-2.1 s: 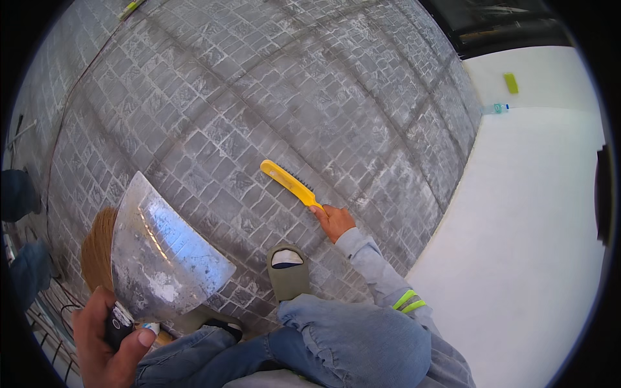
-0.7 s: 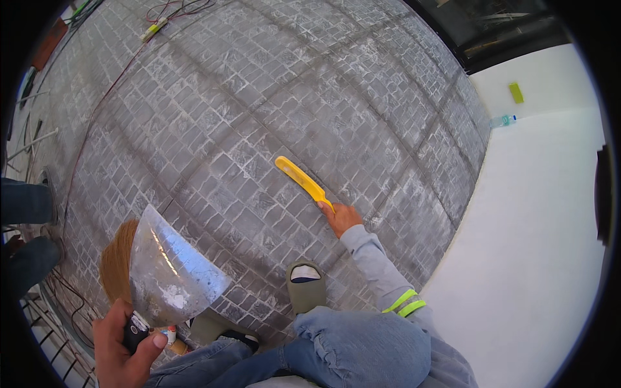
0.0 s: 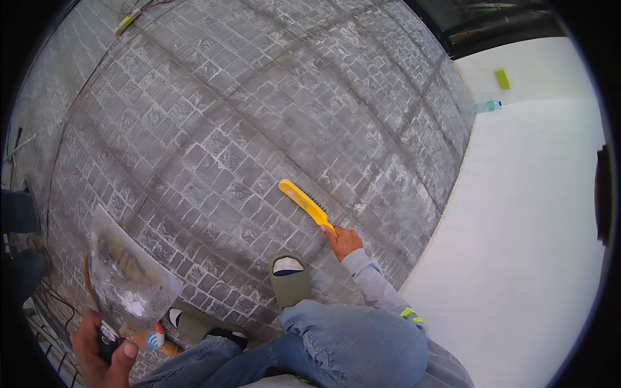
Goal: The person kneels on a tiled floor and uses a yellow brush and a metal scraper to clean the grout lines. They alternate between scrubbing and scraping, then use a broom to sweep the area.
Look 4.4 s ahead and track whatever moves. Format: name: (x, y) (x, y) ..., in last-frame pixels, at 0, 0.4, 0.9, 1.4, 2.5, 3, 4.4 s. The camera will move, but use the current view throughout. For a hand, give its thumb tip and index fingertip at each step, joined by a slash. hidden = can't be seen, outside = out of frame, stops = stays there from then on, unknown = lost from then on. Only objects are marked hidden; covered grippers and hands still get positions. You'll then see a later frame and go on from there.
yellow wire brush: (307, 204) (294, 192) (317, 210) (319, 222) (244, 186) (224, 168) (235, 177)
metal scraper with black handle: (128, 283) (139, 286) (112, 287) (109, 286) (127, 298) (121, 282) (105, 294)
left hand: (126, 345)/(116, 326) (135, 349)/(124, 326) (122, 345)/(113, 327) (120, 341)/(103, 314) (131, 355)/(117, 346) (122, 350)/(97, 320) (110, 358)/(88, 326)
right hand: (323, 230)/(333, 238) (314, 220)/(325, 231) (330, 235)/(341, 241) (332, 246)/(340, 255) (270, 215)/(285, 221) (245, 196)/(261, 205) (254, 204)/(273, 213)

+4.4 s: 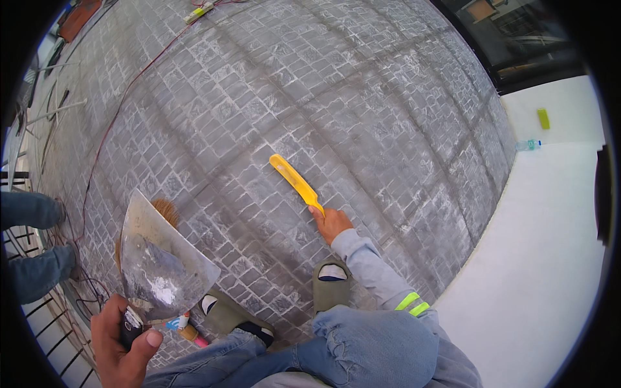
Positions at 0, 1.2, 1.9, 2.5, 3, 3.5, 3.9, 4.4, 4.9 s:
yellow wire brush: (296, 181) (364, 252) (325, 180) (310, 163) (315, 134) (322, 175) (336, 207) (292, 175) (306, 177)
metal scraper with black handle: (160, 267) (141, 257) (195, 239) (168, 243) (186, 234) (149, 241) (154, 239) (203, 226) (188, 244)
left hand: (150, 331)/(127, 295) (133, 310)/(112, 279) (168, 308)/(140, 273) (153, 308)/(128, 275) (166, 305)/(144, 271) (147, 299)/(136, 279) (143, 296)/(123, 263) (173, 297)/(146, 257) (174, 307)/(157, 283)
right hand: (311, 210)/(325, 222) (376, 277)/(379, 279) (344, 210)/(352, 219) (330, 191)/(340, 201) (328, 165)/(338, 178) (337, 203)/(346, 216) (350, 234)/(358, 241) (316, 205)/(328, 214) (322, 202)/(332, 212)

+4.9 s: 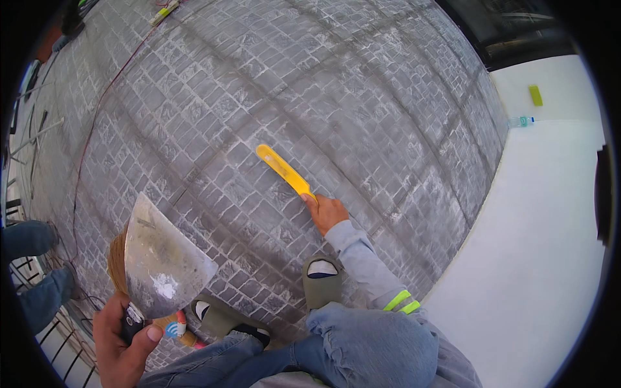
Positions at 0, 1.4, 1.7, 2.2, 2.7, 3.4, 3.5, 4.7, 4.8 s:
yellow wire brush: (286, 171) (270, 131) (311, 198) (298, 194) (242, 182) (270, 152) (261, 167) (211, 223) (210, 224)
metal scraper with black handle: (161, 265) (155, 197) (259, 161) (336, 222) (350, 232) (347, 251) stops
left hand: (155, 331)/(140, 306) (155, 254)/(146, 260) (260, 206)/(249, 208) (316, 242)/(310, 230) (246, 208)/(248, 214) (247, 189)/(236, 194) (242, 190)/(231, 196) (200, 243)/(189, 245) (200, 244)/(188, 246)
right hand: (305, 196)/(317, 205) (285, 157)/(287, 179) (334, 212)/(300, 230) (320, 226)/(298, 219) (326, 240)/(306, 246) (326, 261)/(321, 274) (328, 261)/(322, 273) (326, 264)/(323, 276) (324, 264)/(321, 276)

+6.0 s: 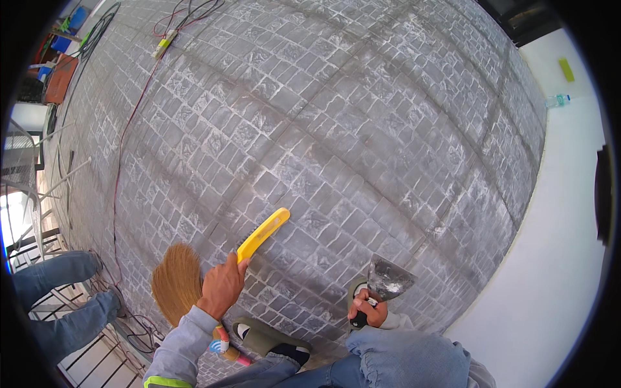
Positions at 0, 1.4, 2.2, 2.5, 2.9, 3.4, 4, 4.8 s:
yellow wire brush: (261, 236) (286, 161) (255, 213) (294, 176) (248, 243) (262, 220) (271, 226) (284, 240)
metal scraper with black handle: (386, 282) (388, 272) (388, 272) (385, 272) (389, 270) stops
left hand: (248, 260)/(235, 263) (272, 196)/(257, 203) (247, 238)/(233, 243) (279, 203)/(262, 209) (241, 262)/(226, 267) (252, 246)/(239, 250) (258, 251)/(245, 255) (272, 259)/(255, 262)
right hand: (356, 300)/(357, 307) (363, 293)/(362, 299) (363, 290)/(364, 297) stops

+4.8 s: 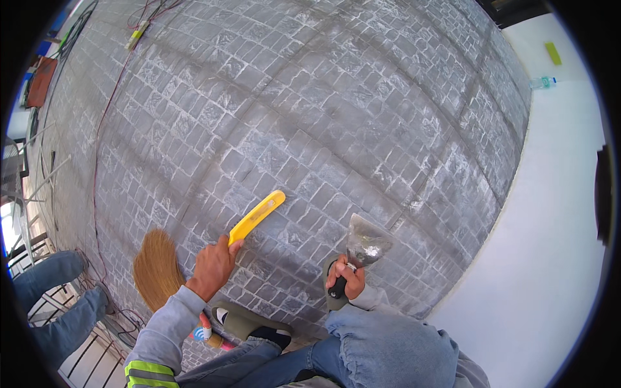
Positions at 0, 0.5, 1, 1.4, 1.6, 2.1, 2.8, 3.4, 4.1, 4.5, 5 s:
yellow wire brush: (254, 218) (272, 203) (306, 152) (275, 164) (289, 137) (300, 126) (296, 156) (302, 162) (313, 163) (343, 214) (335, 205)
metal scraper with black handle: (365, 245) (366, 244) (366, 246) (364, 245) (366, 244) (363, 244) (365, 243) (368, 242) (374, 240) (387, 254) (380, 242)
straw broom: (160, 278) (160, 278) (160, 278) (160, 278) (160, 278) (160, 278) (160, 278) (160, 278) (160, 278) (160, 278) (176, 305)
left hand: (242, 239)/(227, 242) (259, 227)/(246, 231) (290, 185)/(275, 193) (265, 194)/(248, 202) (279, 170)/(262, 180) (290, 161)/(274, 172) (285, 190)/(268, 200) (289, 194)/(271, 203) (315, 191)/(316, 212) (328, 269)/(329, 258) (218, 335)/(206, 338)
right hand: (339, 265)/(340, 273) (341, 265)/(342, 273) (343, 264)/(344, 272) (339, 265)/(339, 274) (341, 264)/(342, 274) (338, 263)/(340, 273) (341, 263)/(343, 272) (342, 262)/(344, 271) (338, 259)/(343, 264) (332, 276)/(351, 273) (334, 257)/(351, 257)

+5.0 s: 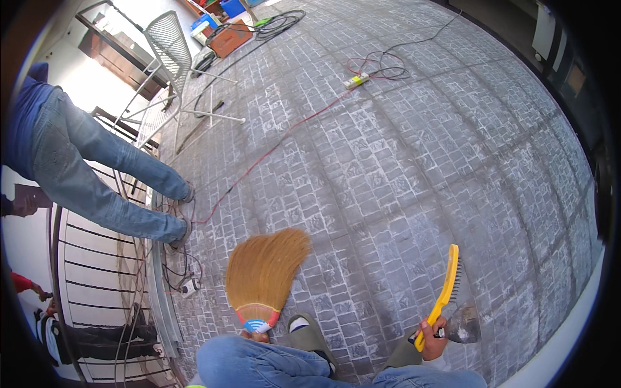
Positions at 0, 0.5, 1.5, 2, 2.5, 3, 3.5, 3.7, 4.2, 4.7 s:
yellow wire brush: (446, 289) (452, 287) (504, 304) (525, 328) (537, 343) (530, 381) (541, 316) (564, 297) hidden hidden
metal scraper with black handle: (460, 327) (467, 326) (497, 353) (505, 378) outside hidden (520, 369) (548, 354) hidden hidden
straw broom: (260, 291) (240, 273) (357, 181) (435, 284) (428, 219) (471, 317) (389, 134) (441, 139) (514, 286) (487, 373)
left hand: (258, 337)/(243, 332) (243, 333)/(231, 332) (331, 241)/(320, 229) (372, 301)/(370, 279) (368, 257)/(364, 239) (418, 313)/(424, 291) (354, 179)/(345, 184) (388, 174)/(377, 166) (471, 286)/(478, 263) (455, 355)/(471, 336)
right hand: (425, 325)/(435, 331) (430, 321)/(439, 328) (470, 334)/(473, 344) (487, 352)/(487, 363) (501, 362)/(500, 374) outside (507, 340)/(506, 352) (531, 322)/(529, 334) outside outside

